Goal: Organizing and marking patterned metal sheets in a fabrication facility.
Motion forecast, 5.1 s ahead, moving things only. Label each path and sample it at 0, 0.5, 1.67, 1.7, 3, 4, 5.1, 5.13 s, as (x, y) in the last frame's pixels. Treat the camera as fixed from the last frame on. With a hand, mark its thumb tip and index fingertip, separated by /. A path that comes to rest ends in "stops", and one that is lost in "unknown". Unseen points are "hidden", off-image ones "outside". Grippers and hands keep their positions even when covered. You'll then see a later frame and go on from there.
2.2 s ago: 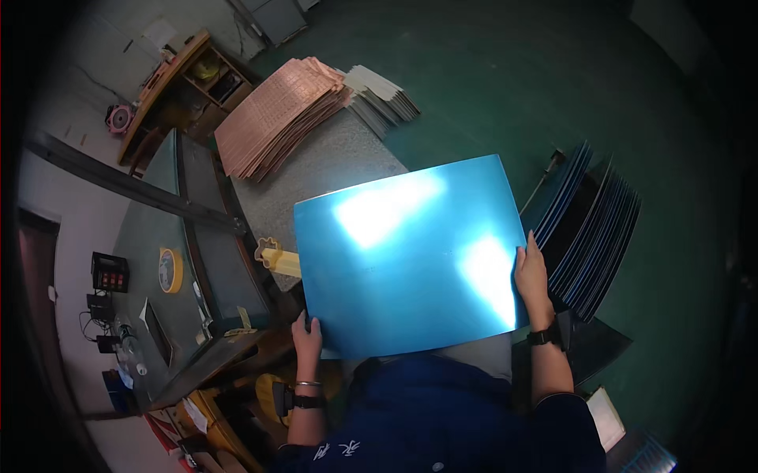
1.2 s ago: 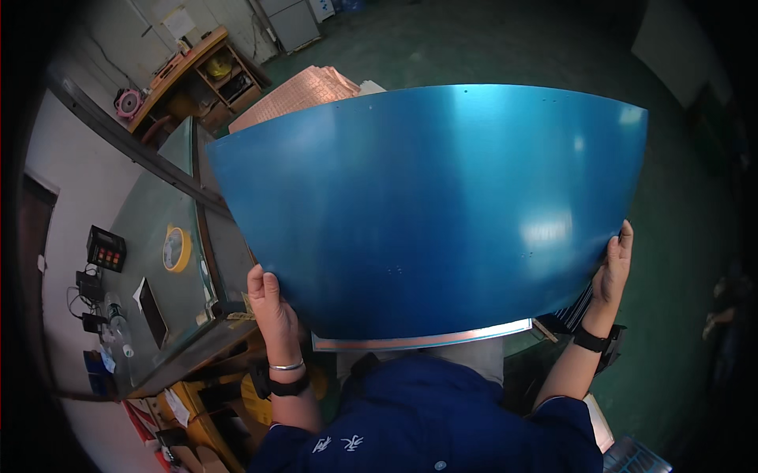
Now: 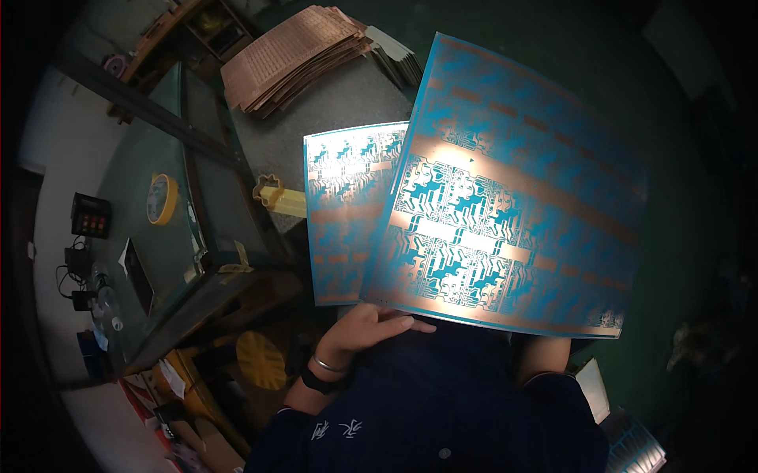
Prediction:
blue metal sheet with copper circuit pattern: (515, 199) (524, 207) (487, 195) (486, 194) (427, 135) (443, 157) (492, 115) (513, 118)
blue metal sheet with copper circuit pattern: (349, 207) (349, 207) (349, 207) (349, 207) (349, 207) (349, 207) (544, 262) (551, 265)
left hand: (407, 312)/(422, 284) (421, 309)/(434, 298) (358, 264)/(343, 229) (353, 263)/(339, 228) (302, 251)/(307, 231) (301, 248)/(294, 220) (362, 254)/(362, 224) (365, 255)/(365, 225)

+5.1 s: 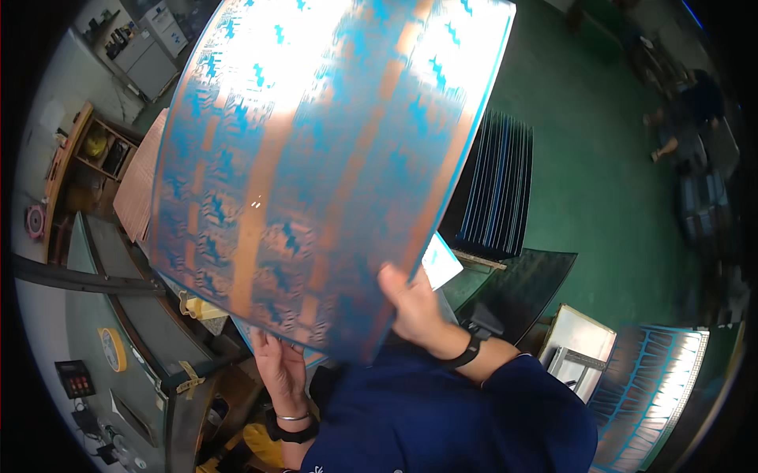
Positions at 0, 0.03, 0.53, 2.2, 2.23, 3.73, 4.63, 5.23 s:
blue metal sheet with copper circuit pattern: (314, 160) (331, 152) (560, 139) (479, 159) (479, 160) (478, 162) (469, 164) hidden
blue metal sheet with copper circuit pattern: (441, 263) (449, 261) (335, 249) (326, 256) (326, 254) (321, 257) (325, 255) (329, 259)
left hand: (270, 335)/(259, 308) (272, 335)/(262, 308) (264, 327)/(262, 312) (248, 356)/(244, 351) (248, 356)/(244, 351) (247, 355)/(243, 351) (248, 355)/(247, 351) (251, 358)/(255, 361)
right hand: (382, 271)/(378, 244) (403, 257)/(398, 231) (582, 191)/(595, 173) (490, 170)/(495, 155) (491, 172)/(496, 156) (470, 182)/(470, 160) (463, 189)/(468, 181) (445, 214)/(429, 215)

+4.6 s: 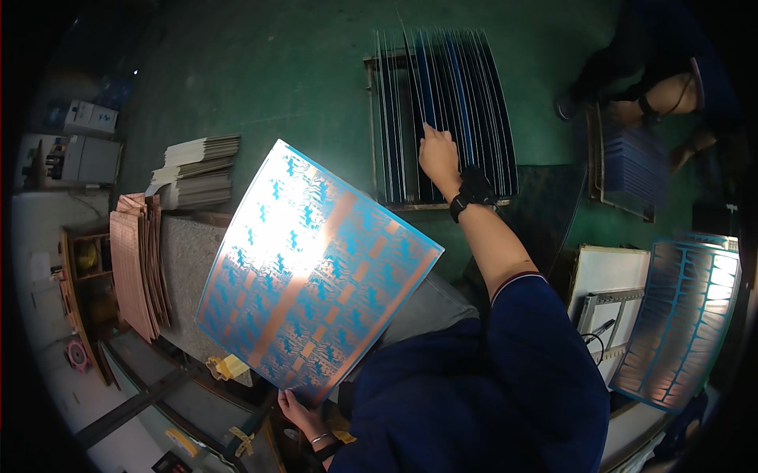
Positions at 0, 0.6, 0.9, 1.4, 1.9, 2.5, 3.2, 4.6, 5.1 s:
blue metal sheet with copper circuit pattern: (310, 270) (318, 269) (308, 279) (282, 282) (257, 255) (246, 258) (218, 278) (190, 287) (168, 287)
left hand: (285, 390)/(284, 385) (290, 389)/(294, 391) (278, 394)/(287, 396) (259, 407)/(250, 394) (273, 406)/(250, 386) (271, 404)/(248, 389) (252, 412)/(224, 393) (245, 420)/(237, 395) (267, 408)/(250, 379)
right hand: (425, 139)/(428, 126) (407, 188)/(393, 191) (399, 196)/(383, 203) (425, 161)/(426, 178) (447, 152)/(441, 162) (450, 156)/(447, 170) (415, 184)/(399, 187) (368, 241)/(354, 225) (312, 294)/(290, 268)

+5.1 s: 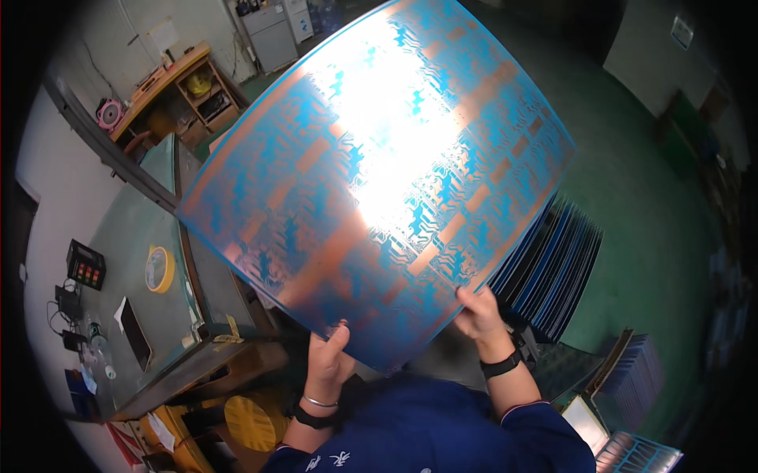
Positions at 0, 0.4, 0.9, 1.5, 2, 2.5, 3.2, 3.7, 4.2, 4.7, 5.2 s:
blue metal sheet with copper circuit pattern: (379, 183) (386, 229) (388, 237) (393, 234) (404, 221) (608, 221) (556, 250) (553, 248) (552, 249) (552, 240) (535, 248)
left hand: (342, 328)/(340, 298) (291, 316)/(276, 286) (306, 320)/(289, 285) (303, 326)/(282, 291) (299, 306)/(297, 286) (363, 324)/(370, 312) (336, 326)/(338, 319) (333, 325)/(333, 317) stops
right hand: (472, 281)/(460, 259) (543, 254)/(537, 243) (529, 268)/(523, 263) (539, 274)/(530, 265) (498, 299)/(488, 273) (622, 287)/(634, 272) (561, 267)/(574, 253) (558, 266)/(569, 251) (560, 262)/(571, 248) (555, 247)/(566, 235) (529, 265)/(540, 247)

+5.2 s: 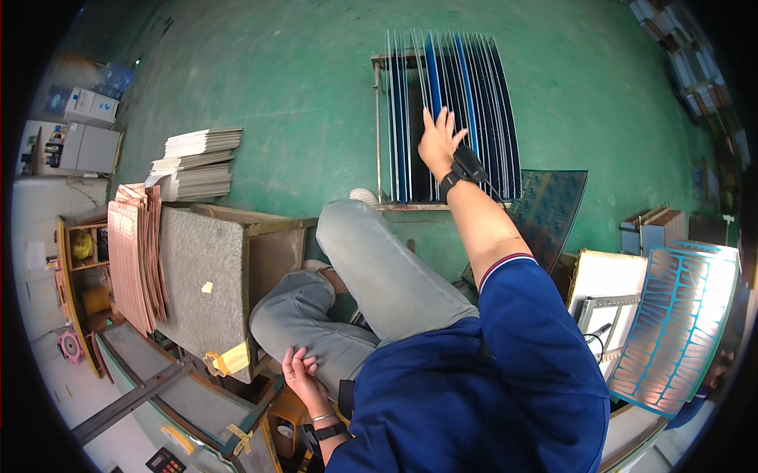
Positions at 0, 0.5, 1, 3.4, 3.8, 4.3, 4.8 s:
bunch of blue patterned metal sheets: hidden hidden (405, 116) (361, 84) (235, 332) (265, 329) (285, 295)
left hand: (294, 358)/(290, 348) (296, 359)/(292, 349) (299, 359)/(295, 350) (300, 330)/(301, 309) (273, 326)/(288, 277) (289, 337)/(302, 313) (298, 393)/(298, 373)
right hand: (430, 135)/(428, 107) (397, 143)/(409, 119) (409, 144)/(421, 132) (514, 49)/(542, 91) (409, 455)/(380, 456) (379, 365)/(346, 368) (387, 320)/(358, 320)

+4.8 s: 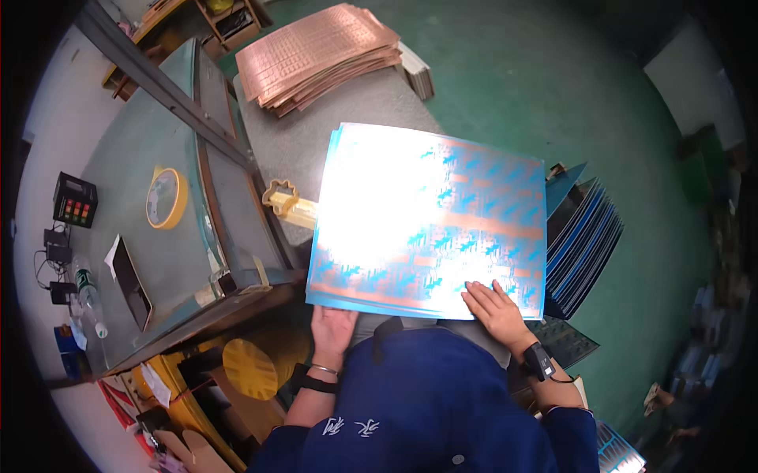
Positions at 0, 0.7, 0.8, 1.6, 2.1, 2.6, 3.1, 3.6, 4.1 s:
bunch of blue patterned metal sheets: (429, 222) (438, 222) (438, 222) (428, 218) (441, 214) (463, 209) (466, 217) (470, 217) (474, 234)
left hand: (314, 296)/(334, 282) (309, 288)/(306, 279) (307, 289)/(303, 278) (346, 308)/(341, 288) (361, 307)/(357, 285) (336, 288)/(336, 268) (327, 285)/(337, 267) (332, 283)/(342, 268) (331, 279)/(329, 263)
right hand: (479, 310)/(467, 291) (522, 280)/(534, 260) (521, 280)/(534, 260) (568, 270)/(563, 257) (591, 275)/(592, 262) (614, 283)/(619, 268) (621, 285)/(626, 270) (622, 286)/(626, 271) (565, 264)/(565, 251)

